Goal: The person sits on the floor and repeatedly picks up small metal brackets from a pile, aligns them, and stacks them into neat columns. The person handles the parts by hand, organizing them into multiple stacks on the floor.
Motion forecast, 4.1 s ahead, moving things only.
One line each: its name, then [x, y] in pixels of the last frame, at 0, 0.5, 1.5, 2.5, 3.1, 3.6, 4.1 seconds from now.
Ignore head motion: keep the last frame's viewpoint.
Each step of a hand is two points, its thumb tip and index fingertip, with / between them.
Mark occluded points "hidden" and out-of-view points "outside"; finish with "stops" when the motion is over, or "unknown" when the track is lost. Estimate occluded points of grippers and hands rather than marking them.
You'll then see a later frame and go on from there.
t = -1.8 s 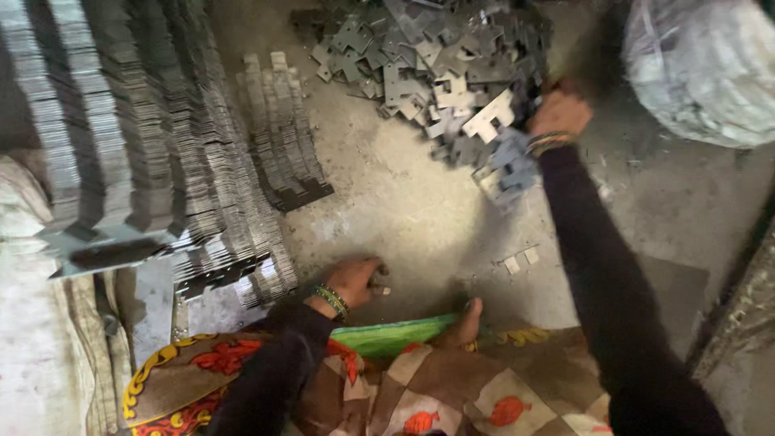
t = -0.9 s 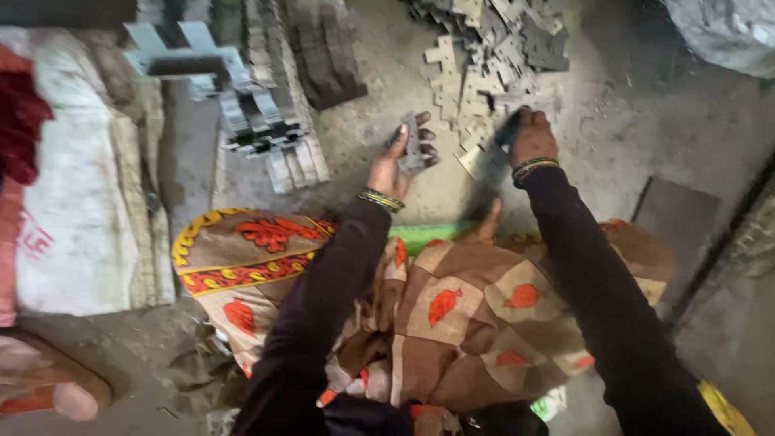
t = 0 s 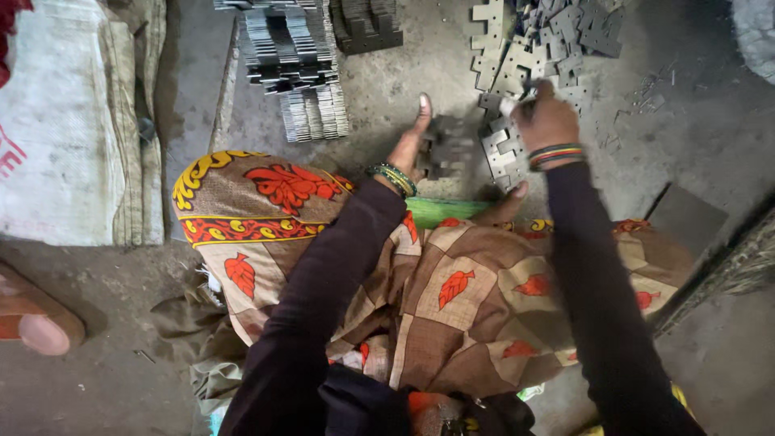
bunch of flat metal brackets: [443, 145] [440, 128] [418, 124] [460, 159] [440, 132] [460, 120] [462, 120]
left hand: [419, 108]/[455, 127] [415, 99]/[447, 117] [404, 92]/[440, 103] [464, 120]/[466, 124] [443, 107]/[460, 104] [448, 100]/[463, 107] [460, 102]/[477, 119]
right hand: [521, 113]/[540, 98] [499, 127]/[504, 97] [515, 84]/[512, 67] [529, 127]/[554, 107] [552, 108]/[569, 77] [582, 62]/[589, 54] [562, 101]/[579, 80]

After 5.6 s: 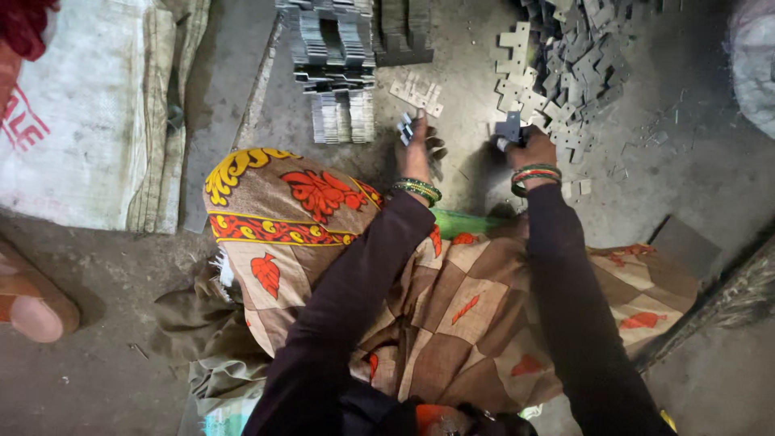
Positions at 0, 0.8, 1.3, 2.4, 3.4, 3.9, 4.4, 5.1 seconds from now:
bunch of flat metal brackets: [418, 131] [462, 148] [477, 157] [473, 134] [466, 140] [466, 140] [469, 138] [469, 152]
left hand: [421, 114]/[427, 121] [443, 104]/[476, 126] [478, 119]/[499, 138] [478, 109]/[494, 110] [463, 111]/[488, 117] [463, 111]/[482, 117] [464, 114]/[488, 112] [470, 119]/[490, 128]
right hand: [507, 138]/[521, 130] [517, 99]/[515, 92] [572, 147]/[585, 123] [602, 96]/[620, 77] [560, 130]/[568, 113] [545, 133]/[554, 122] [526, 168]/[567, 159] [566, 133]/[572, 130]

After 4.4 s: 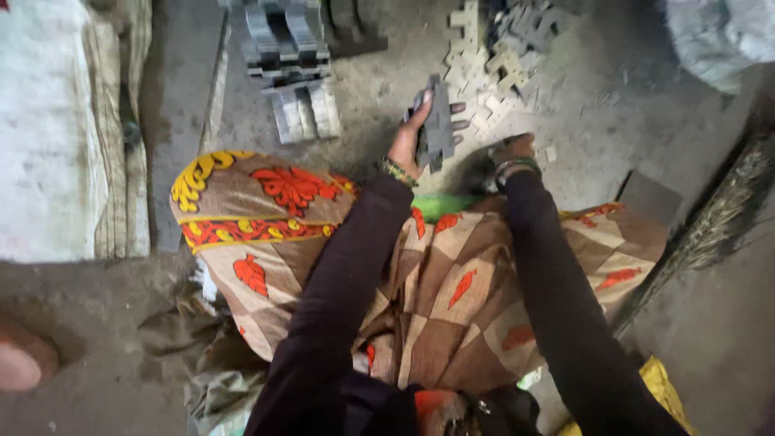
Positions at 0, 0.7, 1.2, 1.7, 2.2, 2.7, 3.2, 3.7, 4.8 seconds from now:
bunch of flat metal brackets: [434, 124] [436, 137] [428, 125] [426, 121] [446, 134] [450, 144] [442, 137] [438, 122] [422, 114]
left hand: [426, 100]/[449, 95] [432, 105]/[454, 112] [431, 99]/[443, 103] [419, 98]/[438, 94] [433, 109]/[458, 112] [452, 106]/[472, 123] [443, 107]/[463, 114] [435, 98]/[457, 96] [416, 90]/[434, 86]
right hand: [495, 150]/[533, 136] [529, 112]/[534, 108] [507, 99]/[526, 83] [479, 136]/[501, 116] [516, 102]/[536, 96] [541, 104]/[545, 89] [540, 106]/[543, 94] [511, 171]/[487, 165] [492, 130]/[507, 113]

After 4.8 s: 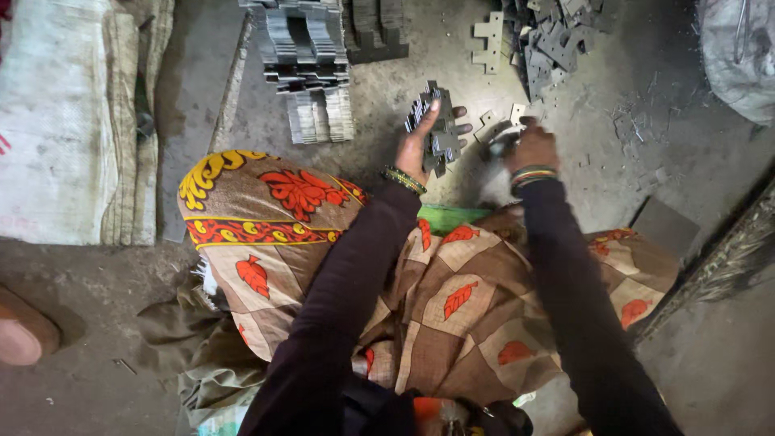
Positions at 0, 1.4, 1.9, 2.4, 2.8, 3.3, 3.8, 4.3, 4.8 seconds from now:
bunch of flat metal brackets: [437, 127] [452, 137] [455, 132] [445, 104] [444, 110] [448, 116] [448, 122] stops
left hand: [433, 103]/[451, 99] [460, 125]/[475, 124] [462, 119]/[469, 121] [428, 89]/[459, 85] [445, 98]/[452, 86] [433, 100]/[455, 86] [441, 104]/[459, 93] [444, 111]/[453, 98] [425, 110]/[455, 100]
right hand: [509, 142]/[526, 126] [523, 129]/[537, 131] [499, 48]/[538, 14] [519, 64]/[539, 24] [550, 90]/[559, 82] [528, 100]/[550, 56] [523, 133]/[540, 103] [512, 127]/[535, 110] [512, 117]/[522, 108]

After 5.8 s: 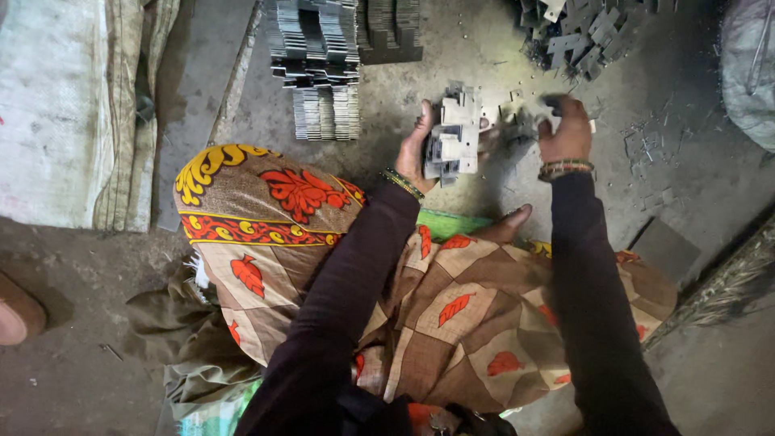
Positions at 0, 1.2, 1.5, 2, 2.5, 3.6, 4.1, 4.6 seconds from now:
bunch of flat metal brackets: [453, 134] [443, 120] [431, 117] [341, 132] [352, 149] [445, 139] [436, 142] [445, 133]
left hand: [421, 106]/[470, 107] [430, 109]/[442, 100] [421, 116]/[427, 103] [326, 140]/[337, 119] [330, 159]/[349, 130] [440, 173]/[435, 115] [438, 164]/[434, 123] [446, 169]/[432, 114]
right hand: [536, 126]/[540, 100] [491, 127]/[502, 106] [492, 126]/[505, 118] [510, 139]/[516, 140] [452, 144]/[462, 133] [460, 166]/[468, 119] [442, 173]/[473, 127] [453, 164]/[479, 116]

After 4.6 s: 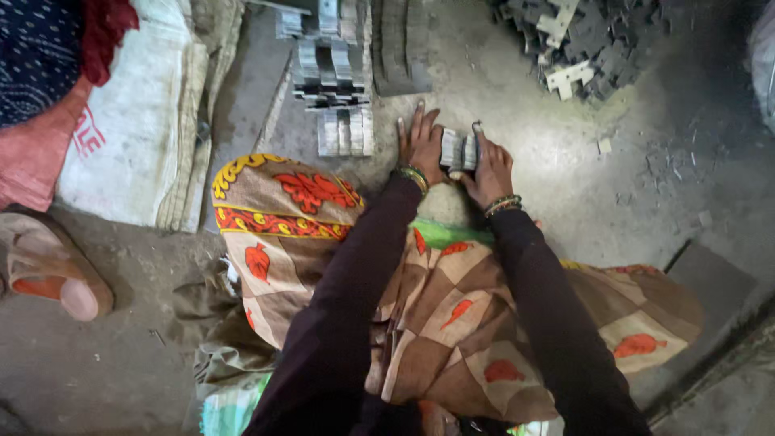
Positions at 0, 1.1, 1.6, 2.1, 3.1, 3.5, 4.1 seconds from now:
bunch of flat metal brackets: [458, 150] [405, 88] stops
bunch of flat metal brackets: hidden hidden hidden hidden hidden [462, 136] [451, 147]
pile of loose metal brackets: [575, 42] outside outside outside [531, 66] stops
left hand: [451, 179]/[437, 129] [453, 89]/[461, 71] [457, 88]/[462, 73] [451, 97]/[459, 82] [443, 124]/[446, 110] [441, 138]/[441, 129] [448, 119]/[471, 125]
right hand: [461, 177]/[483, 130] [560, 31]/[607, 0] outside outside [547, 135]/[527, 114] [497, 146]/[495, 115] [547, 159]/[551, 126]

